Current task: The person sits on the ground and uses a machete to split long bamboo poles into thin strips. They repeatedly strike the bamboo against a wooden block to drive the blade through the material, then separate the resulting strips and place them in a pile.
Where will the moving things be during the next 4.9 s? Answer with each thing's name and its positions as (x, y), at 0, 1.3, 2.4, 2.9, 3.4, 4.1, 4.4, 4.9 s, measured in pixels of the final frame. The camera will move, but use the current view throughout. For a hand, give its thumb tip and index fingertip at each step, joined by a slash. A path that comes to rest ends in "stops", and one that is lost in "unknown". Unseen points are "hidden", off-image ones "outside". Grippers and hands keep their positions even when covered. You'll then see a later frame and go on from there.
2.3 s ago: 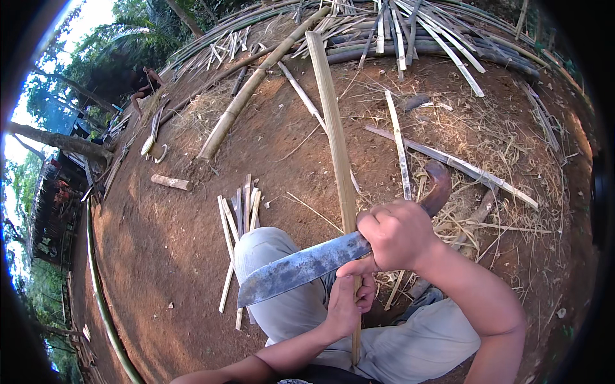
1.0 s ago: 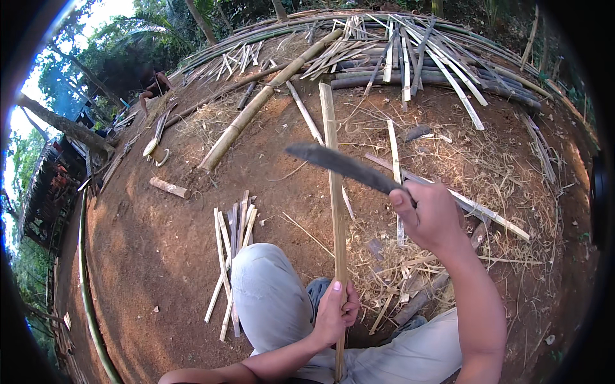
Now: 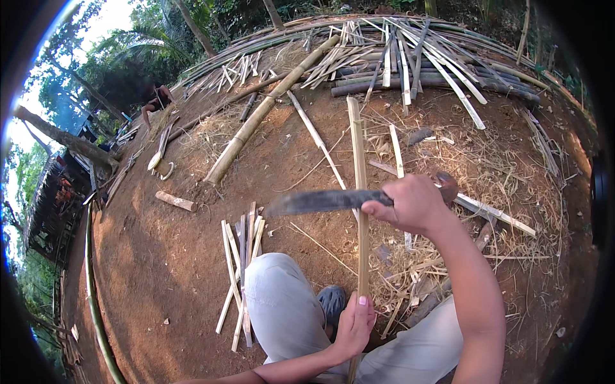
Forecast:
machete with curved wooden handle: (357, 200) (362, 178) (363, 174) (404, 170) (331, 255) (337, 255) (356, 218) (368, 217)
flat pale bamboo strip: (362, 230) (356, 243) (349, 223) (370, 249) (345, 226) (346, 226) (352, 239) (356, 242)
left hand: (363, 299)/(372, 307) (359, 293)/(365, 303) (343, 230)/(368, 230) (362, 271)/(379, 278) (344, 261)/(355, 275) (352, 272)/(358, 279) (356, 280)/(361, 287) (345, 290)/(349, 300)
right hand: (364, 210)/(398, 208) (365, 173)/(393, 185) (376, 197)/(395, 214) (377, 192)/(391, 212) (332, 273)/(378, 251) (341, 268)/(379, 243) (364, 230)/(397, 213) (369, 220)/(399, 210)

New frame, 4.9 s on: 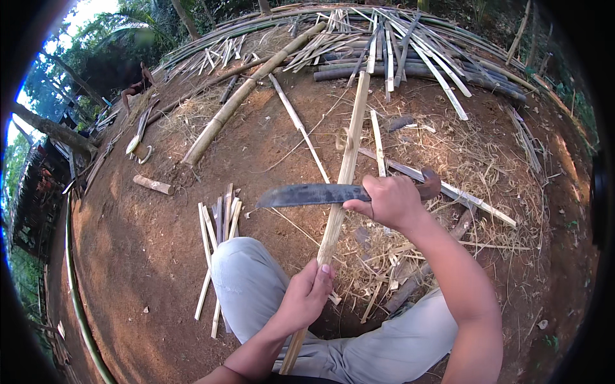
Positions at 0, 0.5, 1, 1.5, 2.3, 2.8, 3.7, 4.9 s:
machete with curved wooden handle: (348, 194) (393, 141) (442, 140) (326, 201) (321, 209) (305, 241) (331, 190) (352, 183)
flat pale bamboo strip: (335, 219) (331, 233) (330, 231) (318, 182) (305, 188) (292, 199) (306, 212) (320, 221)
left hand: (325, 269)/(329, 279) (313, 291)/(316, 301) (296, 311)/(304, 317) (315, 227)/(331, 235) (307, 227)/(319, 240) (302, 240)/(311, 251) (312, 233)/(323, 242) (301, 283)/(306, 294)
right hand: (350, 197)/(380, 189) (386, 149)/(406, 168) (437, 126)/(433, 158) (336, 218)/(370, 209) (321, 229)/(361, 203) (309, 254)/(348, 227) (325, 215)/(362, 204) (355, 186)/(380, 182)

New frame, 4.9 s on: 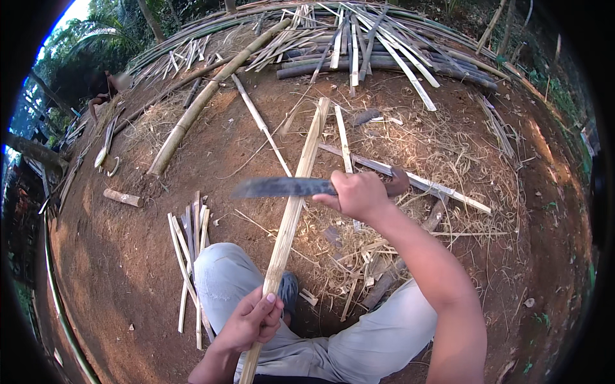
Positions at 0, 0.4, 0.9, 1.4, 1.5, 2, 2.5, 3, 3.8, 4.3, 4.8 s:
machete with curved wooden handle: (319, 187) (373, 134) (350, 160) (334, 156) (340, 146) (345, 164) (371, 195) (320, 255) (343, 199) (301, 250) (340, 177)
flat pale bamboo strip: (287, 230) (275, 237) (275, 163) (285, 107) (293, 92) (237, 114) (299, 228) (317, 211) (310, 226) (297, 233) (303, 230)
left hand: (273, 295)/(279, 305) (258, 290)/(268, 299) (279, 181)/(292, 185) (203, 141)/(199, 139) (186, 176)/(181, 170) (158, 169)/(137, 150) (240, 277)/(231, 280) (308, 278)/(315, 293) (294, 288)/(302, 306) (288, 295)/(297, 313) (289, 304)/(297, 322)
right hand: (322, 191)/(348, 184) (375, 139)/(382, 169) (319, 179)/(323, 192) (313, 192)/(318, 186) (315, 187)/(321, 180) (339, 193)/(344, 186) (391, 200)/(381, 178) (345, 232)/(347, 236) (360, 196)/(365, 203) (336, 212)/(339, 219) (358, 195)/(360, 203)

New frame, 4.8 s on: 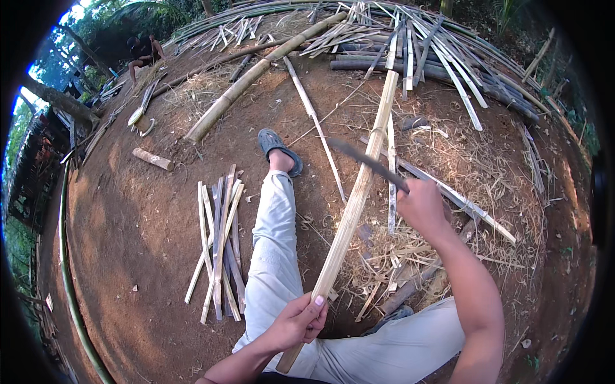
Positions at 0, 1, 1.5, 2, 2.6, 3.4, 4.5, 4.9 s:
machete with curved wooden handle: (388, 175) (380, 181) (399, 170) (403, 172) (391, 184) (386, 173) (326, 214) (301, 234)
flat pale bamboo strip: (349, 221) (330, 242) (275, 251) (306, 279) (302, 282) (301, 288) (296, 269) (289, 268)
left hand: (320, 295)/(325, 314) (305, 305)/(305, 322) (254, 314)/(253, 332) (265, 328)/(262, 345) (270, 332)/(266, 341) (300, 292)/(300, 306) (301, 265)/(313, 279) (306, 256)/(311, 270)
right hand: (403, 196)/(403, 204) (398, 195)/(399, 198) (415, 188)/(416, 185) (384, 163)/(384, 180) (371, 180)/(381, 184) (374, 173)/(375, 183) (341, 220)/(351, 225) (328, 221)/(336, 223)

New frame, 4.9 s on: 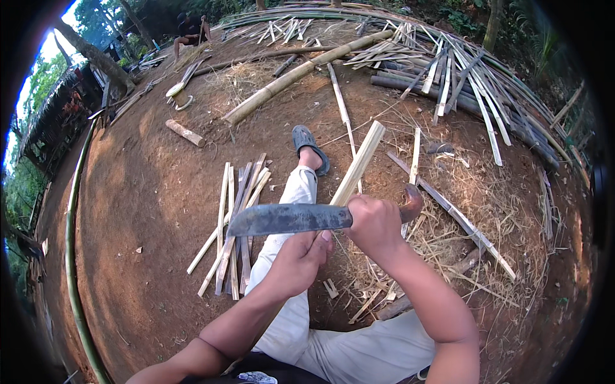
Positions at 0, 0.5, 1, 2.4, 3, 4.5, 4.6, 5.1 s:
machete with curved wooden handle: (325, 217) (412, 149) (420, 160) (342, 173) (327, 186) (354, 173) (354, 168) (361, 159)
flat pale bamboo strip: (309, 242) (313, 274) (313, 263) (339, 238) (325, 232) (341, 232) stops
left hand: (328, 233)/(329, 248) (342, 254)/(344, 272) (349, 229)/(358, 226) (359, 238)/(352, 251) (337, 222)/(329, 246) (347, 227)/(339, 251) (346, 225)/(339, 249) (345, 233)/(336, 257)
right hand: (351, 210)/(357, 212) (413, 169)/(414, 173) (399, 172)/(413, 188) (387, 199)/(393, 199) (378, 205)/(380, 203) (398, 197)/(402, 199) (403, 196)/(407, 198) (402, 196)/(406, 201)

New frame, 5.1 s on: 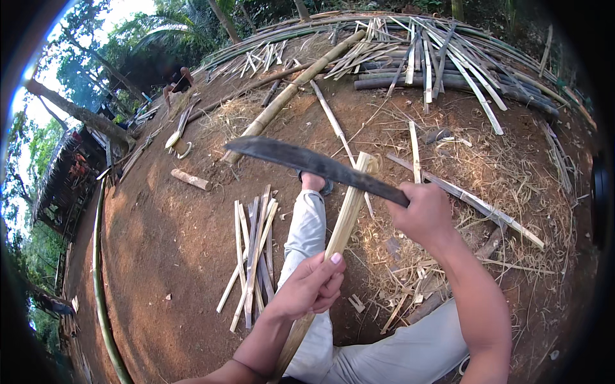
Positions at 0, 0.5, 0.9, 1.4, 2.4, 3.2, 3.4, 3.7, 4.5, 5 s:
machete with curved wooden handle: (346, 175) (379, 136) (388, 157) (316, 256) (324, 188) (397, 131) (384, 132) (400, 130) (335, 192) (312, 257)
flat pale bamboo strip: (332, 256) (330, 254) (331, 247) (336, 252) (313, 258) (333, 252) (334, 249) (346, 257) (328, 229) (333, 224)
left hand: (339, 255)/(335, 279) (337, 259)/(335, 283) (330, 243)/(335, 266) (342, 250)/(333, 274) (324, 257)/(324, 272) (333, 252)/(332, 273) (333, 247)/(337, 270) (342, 252)/(357, 271) (318, 247)/(333, 264) (328, 254)/(343, 272)
right hand: (397, 201)/(402, 205) (405, 177)/(413, 187) (407, 185)/(415, 194) (369, 238)/(378, 234) (378, 216)/(387, 216) (418, 175)/(429, 188) (410, 176)/(421, 191) (393, 171)/(401, 194) (375, 215)/(387, 224) (355, 231)/(373, 240)

